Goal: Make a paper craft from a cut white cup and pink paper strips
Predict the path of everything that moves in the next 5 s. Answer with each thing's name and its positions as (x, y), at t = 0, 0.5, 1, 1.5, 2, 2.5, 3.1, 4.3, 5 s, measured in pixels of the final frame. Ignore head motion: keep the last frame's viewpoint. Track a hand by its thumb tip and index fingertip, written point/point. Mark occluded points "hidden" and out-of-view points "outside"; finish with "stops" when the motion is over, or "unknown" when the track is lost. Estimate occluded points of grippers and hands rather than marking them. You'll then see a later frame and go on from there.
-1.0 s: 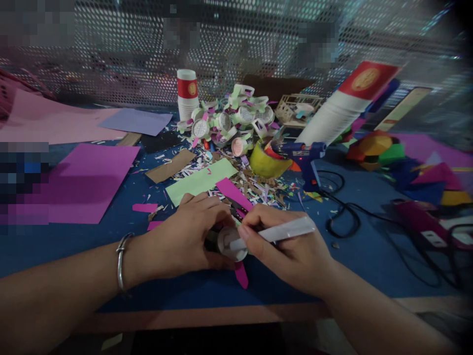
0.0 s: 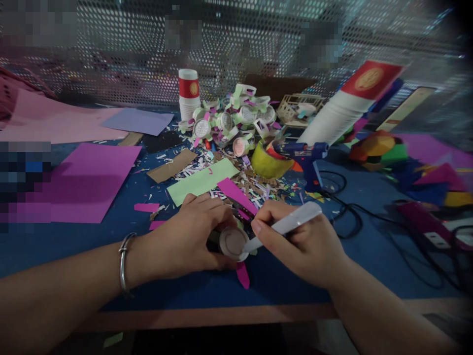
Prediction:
white pen: (283, 227) (285, 223) (280, 223) (282, 227) (282, 228) (288, 233) (287, 231) (283, 236) (290, 241)
right hand: (256, 223)/(263, 240) (256, 217)/(261, 232) (249, 217)/(251, 229) (250, 217)/(251, 231) (250, 219)/(252, 234) (255, 223)/(260, 239) (254, 220)/(255, 234) (251, 228)/(253, 240) (256, 234)/(259, 248)

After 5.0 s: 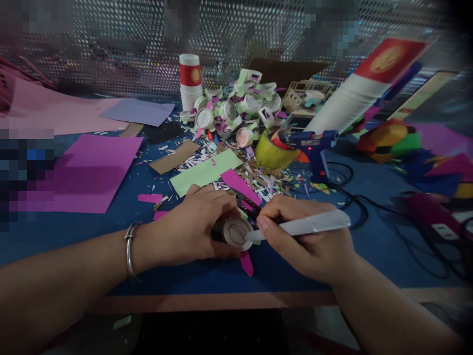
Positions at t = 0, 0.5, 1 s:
right hand: (262, 220)/(266, 234) (254, 219)/(254, 229) (255, 220)/(257, 231)

